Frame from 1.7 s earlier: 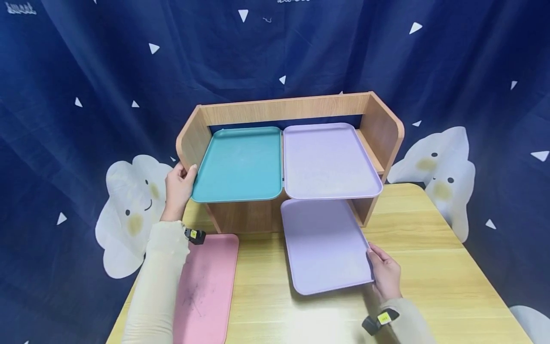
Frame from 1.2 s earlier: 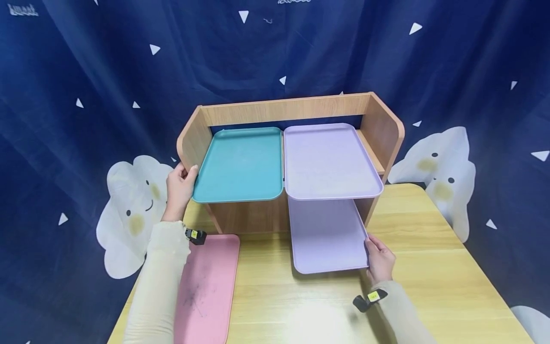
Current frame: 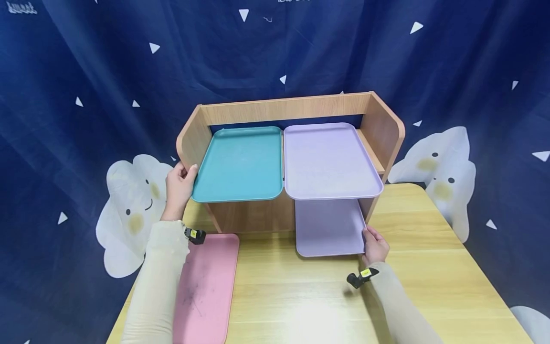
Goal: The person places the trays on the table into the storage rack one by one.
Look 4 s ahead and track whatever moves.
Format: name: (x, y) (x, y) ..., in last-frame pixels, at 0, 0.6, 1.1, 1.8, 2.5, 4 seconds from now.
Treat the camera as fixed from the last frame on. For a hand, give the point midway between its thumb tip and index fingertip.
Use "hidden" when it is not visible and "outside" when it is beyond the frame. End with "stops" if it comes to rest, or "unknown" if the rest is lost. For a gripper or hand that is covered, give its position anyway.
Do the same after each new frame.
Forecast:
right hand: (363, 227) (364, 226) (366, 228) (339, 237) (266, 267) (229, 301)

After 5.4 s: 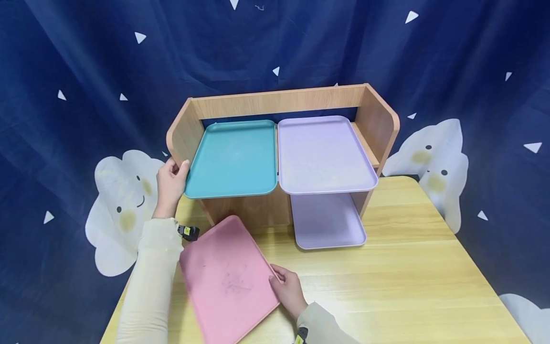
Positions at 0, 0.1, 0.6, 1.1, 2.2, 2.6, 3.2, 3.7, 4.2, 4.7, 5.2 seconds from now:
pink plastic tray: (229, 279) (229, 278) (238, 276) (253, 271) (262, 230) (252, 224) stops
right hand: (268, 273) (269, 273) (278, 266) (292, 263) (297, 241) (285, 230) (279, 224) (276, 231) (278, 232) (280, 236) (285, 237)

